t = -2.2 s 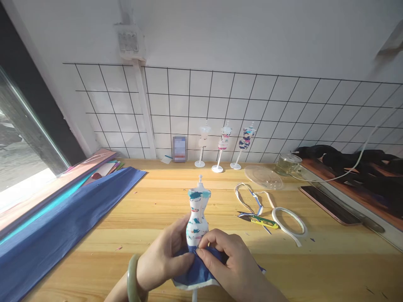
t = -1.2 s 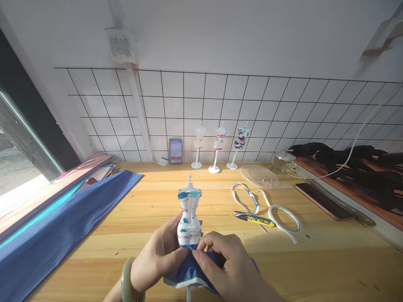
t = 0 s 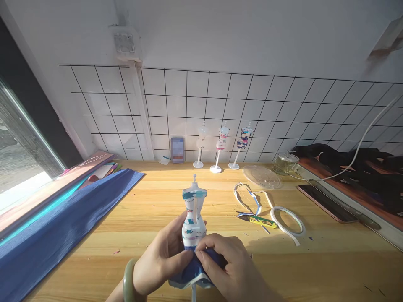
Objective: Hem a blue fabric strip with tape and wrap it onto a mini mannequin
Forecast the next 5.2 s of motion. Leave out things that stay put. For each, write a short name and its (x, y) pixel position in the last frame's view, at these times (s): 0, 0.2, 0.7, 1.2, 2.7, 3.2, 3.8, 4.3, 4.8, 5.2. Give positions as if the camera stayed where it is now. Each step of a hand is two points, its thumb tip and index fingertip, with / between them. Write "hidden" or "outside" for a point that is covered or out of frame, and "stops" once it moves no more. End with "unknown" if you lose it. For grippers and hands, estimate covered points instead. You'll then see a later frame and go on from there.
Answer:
left hand: (194, 251)/(201, 216) (195, 252)/(203, 216) (194, 248)/(199, 213) (195, 251)/(203, 216) (194, 239)/(197, 212) (195, 240)/(202, 213) (194, 239)/(198, 208) (192, 236)/(195, 207) (192, 238)/(195, 207) (195, 244)/(197, 209)
right hand: (202, 253)/(197, 257) (202, 252)/(198, 254) (201, 254)/(196, 258) (201, 250)/(200, 253) (200, 249)/(196, 255) (199, 246)/(199, 251) (197, 250)/(205, 247) (197, 246)/(203, 258) (199, 250)/(200, 263) (200, 249)/(199, 261)

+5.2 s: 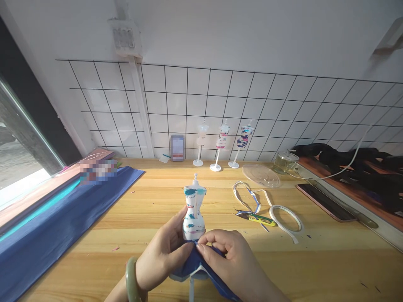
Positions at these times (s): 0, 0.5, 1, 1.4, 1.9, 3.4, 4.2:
mini white mannequin: (194, 223) (194, 224) (194, 224) (187, 218) (184, 218) (182, 218) (182, 214)
blue fabric skirt with white hem: (194, 260) (195, 262) (194, 260) (191, 243) (184, 242) (183, 244) (185, 239)
left hand: (195, 241)/(197, 206) (196, 244)/(197, 207) (195, 240)/(198, 210) (193, 225)/(198, 220) (189, 223)/(188, 227) (190, 222)/(190, 224) (190, 218)/(193, 212)
right hand: (199, 246)/(199, 258) (200, 246)/(197, 258) (199, 243)/(200, 249) (202, 248)/(195, 232) (190, 252)/(195, 257) (200, 244)/(192, 244) (202, 242)/(195, 249)

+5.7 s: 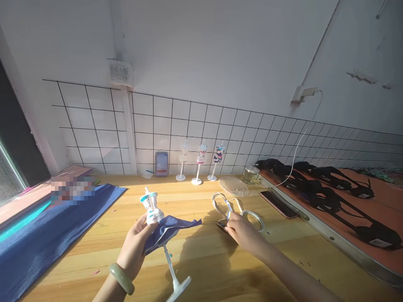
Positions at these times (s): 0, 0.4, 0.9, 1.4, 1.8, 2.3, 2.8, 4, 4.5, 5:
blue fabric skirt with white hem: (166, 230) (163, 232) (163, 232) (162, 231) (167, 224) (177, 230) (170, 227) stops
yellow-green thread snips: (227, 225) (233, 222) (232, 217) (201, 231) (188, 233) (200, 223) (192, 231) (190, 246) (189, 243) (189, 243)
left hand: (161, 220)/(162, 212) (159, 221)/(160, 219) (160, 221)/(162, 218) (160, 217)/(161, 215) (164, 216)/(158, 206) (171, 226)/(153, 210) (162, 216)/(156, 209) (165, 219)/(157, 208) stops
right hand: (226, 227)/(231, 236) (219, 218)/(217, 219) (224, 208)/(221, 212) (199, 214)/(192, 225) (185, 224)/(179, 246) (183, 229)/(192, 243) (189, 222)/(178, 243) (185, 234)/(181, 259) stops

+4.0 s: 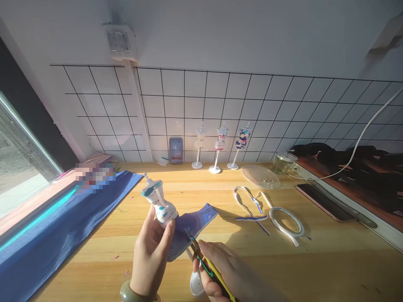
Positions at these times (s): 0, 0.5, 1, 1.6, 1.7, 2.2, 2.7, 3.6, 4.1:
left hand: (176, 219)/(168, 203) (176, 219)/(169, 203) (177, 220)/(169, 203) (179, 222)/(168, 202) (179, 222)/(168, 203) (178, 220)/(167, 202) (181, 223)/(171, 204) stops

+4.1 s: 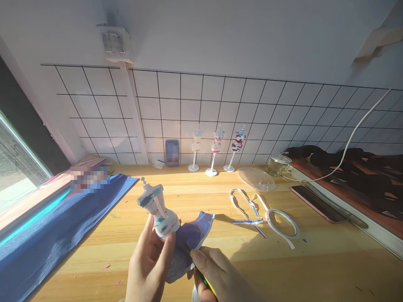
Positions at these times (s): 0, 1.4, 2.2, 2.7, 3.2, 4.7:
mini white mannequin: (166, 221) (167, 222) (166, 221) (174, 222) (178, 227) (177, 229)
blue fabric skirt with white hem: (183, 243) (183, 247) (179, 246) (181, 251) (186, 258) (182, 264)
yellow-green thread snips: (203, 276) (199, 269) (203, 268) (210, 232) (213, 247) (213, 247)
left hand: (177, 232)/(165, 211) (178, 234)/(165, 210) (175, 226)/(170, 208) (176, 225)/(181, 214) (186, 238)/(190, 221) (190, 232)/(186, 226)
right hand: (195, 243)/(194, 273) (198, 242)/(198, 278) (198, 240)/(195, 270) (203, 232)/(204, 230) (201, 229)/(195, 237) (196, 254)/(191, 268)

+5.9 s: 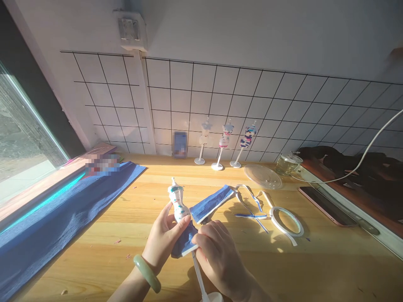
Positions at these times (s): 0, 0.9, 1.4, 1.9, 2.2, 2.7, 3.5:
mini white mannequin: (181, 213) (180, 210) (187, 216) (190, 217) (192, 218) (194, 219) (187, 228)
blue fabric skirt with white hem: (185, 241) (187, 235) (190, 247) (191, 250) (193, 251) (195, 250) (198, 268)
left hand: (192, 215)/(183, 200) (182, 210)/(190, 207) (194, 223)/(197, 209) (192, 221)/(198, 205) (196, 227)/(199, 206) (185, 216)/(191, 203) (185, 223)/(195, 212)
right hand: (205, 238)/(195, 245) (210, 239)/(204, 226) (200, 224)/(201, 213) (197, 228)/(198, 215) (198, 227)/(197, 215) (201, 225)/(202, 210) (203, 226)/(192, 220)

